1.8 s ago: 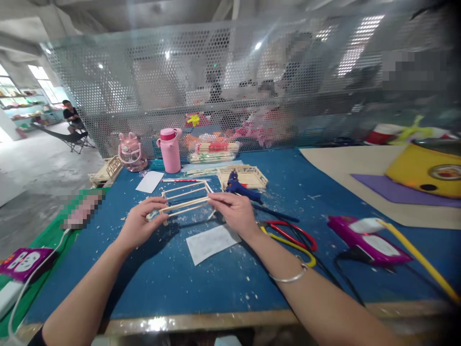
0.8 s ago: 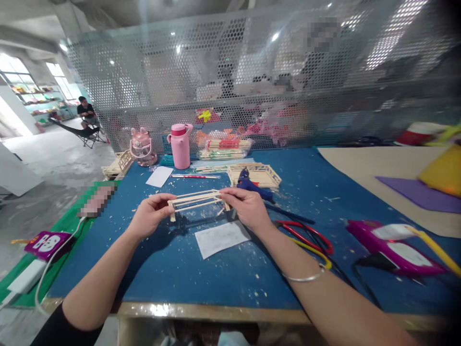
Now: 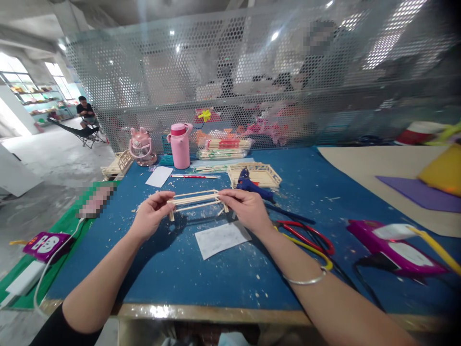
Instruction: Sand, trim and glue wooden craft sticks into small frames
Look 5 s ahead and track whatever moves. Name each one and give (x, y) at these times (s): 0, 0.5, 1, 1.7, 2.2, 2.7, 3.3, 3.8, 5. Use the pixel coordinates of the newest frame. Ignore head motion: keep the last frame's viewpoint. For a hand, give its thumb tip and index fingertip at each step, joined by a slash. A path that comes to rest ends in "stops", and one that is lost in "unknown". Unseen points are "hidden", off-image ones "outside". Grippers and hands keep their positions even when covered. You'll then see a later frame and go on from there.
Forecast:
right hand: (220, 196)/(216, 194) (219, 196)/(216, 193) (218, 196)/(218, 194) (215, 196)/(217, 194) (215, 197)/(217, 195) (214, 197)/(217, 195) (213, 198)/(216, 196) (213, 198)/(216, 196) (213, 203)/(215, 196)

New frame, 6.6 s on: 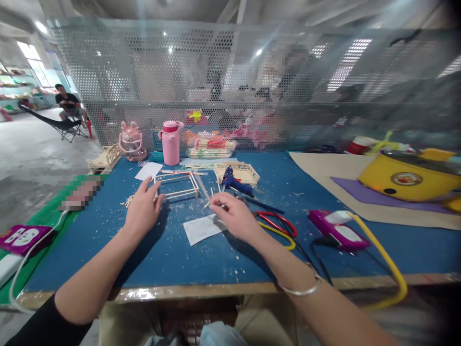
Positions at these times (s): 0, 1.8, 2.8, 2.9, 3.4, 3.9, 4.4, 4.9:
thin wooden stick: (204, 190) (196, 207) (189, 198) hidden hidden hidden hidden (195, 206)
scissors with yellow and red handles: (274, 228) (273, 225) (214, 211) (211, 212) (212, 214) (213, 215) (214, 216) (216, 210)
left hand: (161, 192)/(161, 181) (196, 208)/(200, 213) (187, 198)/(193, 204) (187, 199)/(194, 204) (192, 205)/(199, 208) (195, 209)/(204, 209) (194, 210)/(202, 211) (192, 207)/(200, 211)
right hand: (212, 205)/(212, 210) (278, 222)/(253, 218) (196, 227)/(198, 198) (197, 235)/(198, 202) (198, 239)/(198, 204) (202, 241)/(198, 208) (202, 227)/(198, 211) (203, 229)/(201, 201)

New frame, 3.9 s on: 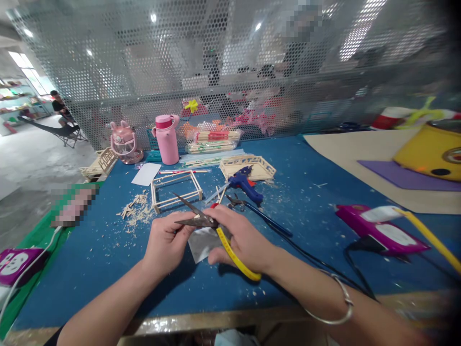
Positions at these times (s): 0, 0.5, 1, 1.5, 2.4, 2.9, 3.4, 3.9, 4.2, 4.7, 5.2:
thin wooden stick: hidden hidden (195, 217) hidden hidden hidden (194, 212) (183, 234) (215, 231) (233, 212) (227, 228)
scissors with yellow and red handles: (218, 231) (219, 232) (221, 225) (216, 227) (216, 231) (217, 231) (227, 211) (298, 274) (270, 236) (294, 243) (294, 243)
left hand: (196, 221)/(207, 220) (195, 224)/(204, 223) (192, 219)/(202, 222) (187, 222)/(202, 224) (191, 223)/(201, 230) (187, 224)/(198, 232) (190, 213)/(198, 212) (186, 210)/(192, 212) (191, 207)/(190, 210) (198, 218)/(199, 215) (211, 261)/(210, 214)
right hand: (207, 267)/(199, 218) (205, 246)/(200, 221) (206, 251)/(203, 209) (200, 267)/(200, 213) (200, 270)/(200, 219) (199, 259)/(201, 217) (206, 218)/(213, 203) (317, 294)/(302, 273) (271, 239)/(262, 223) (219, 211)/(213, 217) (214, 240)/(216, 245)

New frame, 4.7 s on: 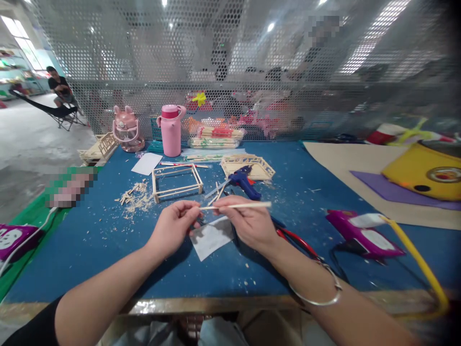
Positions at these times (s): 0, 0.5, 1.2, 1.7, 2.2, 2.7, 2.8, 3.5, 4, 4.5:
thin wooden stick: (235, 206) (225, 221) (219, 226) (220, 212) (200, 206) (201, 208) (202, 210) (200, 208) stops
left hand: (200, 208)/(200, 207) (208, 250)/(210, 206) (207, 251)/(208, 205) (207, 245)/(208, 200) (199, 241)/(200, 192) (196, 241)/(199, 197) stops
right hand: (223, 203)/(215, 208) (212, 231)/(213, 236) (210, 231)/(214, 234) (212, 224)/(215, 226) (199, 221)/(198, 226) (198, 227)/(200, 234) stops

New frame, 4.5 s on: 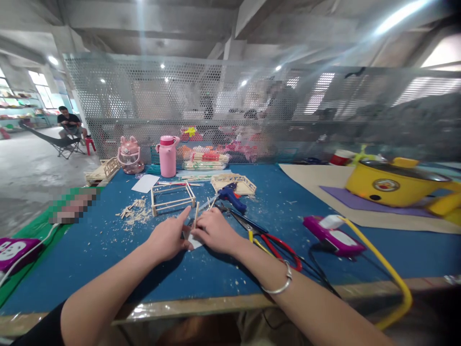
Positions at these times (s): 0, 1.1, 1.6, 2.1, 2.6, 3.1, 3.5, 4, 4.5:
thin wooden stick: (195, 216) (214, 204) (213, 208) (206, 216) (196, 215) (192, 214) (194, 216) (193, 214) (204, 209)
left hand: (189, 248)/(191, 207) (203, 222)/(205, 227) (198, 229)/(197, 226) (194, 249)/(192, 231) (193, 250)/(191, 233) (193, 249)/(189, 235) (194, 248)/(190, 236) (193, 249)/(188, 236) (200, 232)/(197, 237)
right hand: (191, 234)/(194, 239) (203, 210)/(202, 216) (197, 221)/(196, 225) (198, 232)/(195, 235) (197, 231)/(196, 240) (193, 233)/(193, 240) (191, 235)/(190, 239) (190, 234)/(189, 239) (193, 219)/(198, 225)

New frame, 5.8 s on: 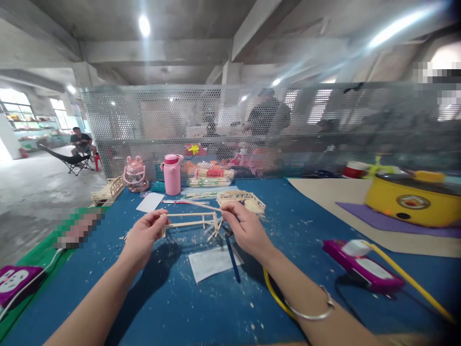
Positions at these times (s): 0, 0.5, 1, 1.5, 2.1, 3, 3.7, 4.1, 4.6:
rectangular wooden stick frame: (190, 222) (194, 221) (194, 223) (192, 229) (194, 227) (195, 225) (190, 244) (199, 215) (206, 223)
thin wooden stick: (200, 205) (194, 212) (192, 217) (189, 223) (193, 222) (196, 220) (194, 235) (190, 208) (198, 219)
left hand: (170, 214)/(168, 213) (174, 217)/(173, 216) (177, 221)/(175, 217) (178, 222)/(174, 223) (173, 220)/(168, 217) (170, 216)/(172, 216) (178, 226)/(172, 234) (198, 221)/(196, 231) (206, 239)/(204, 253)
right hand: (224, 211)/(218, 212) (219, 217)/(212, 217) (217, 217)/(211, 218) (211, 223)/(211, 227) (212, 232)/(217, 220) (217, 221)/(226, 218) (213, 230)/(220, 225) (220, 218)/(229, 196) (200, 229)/(201, 238)

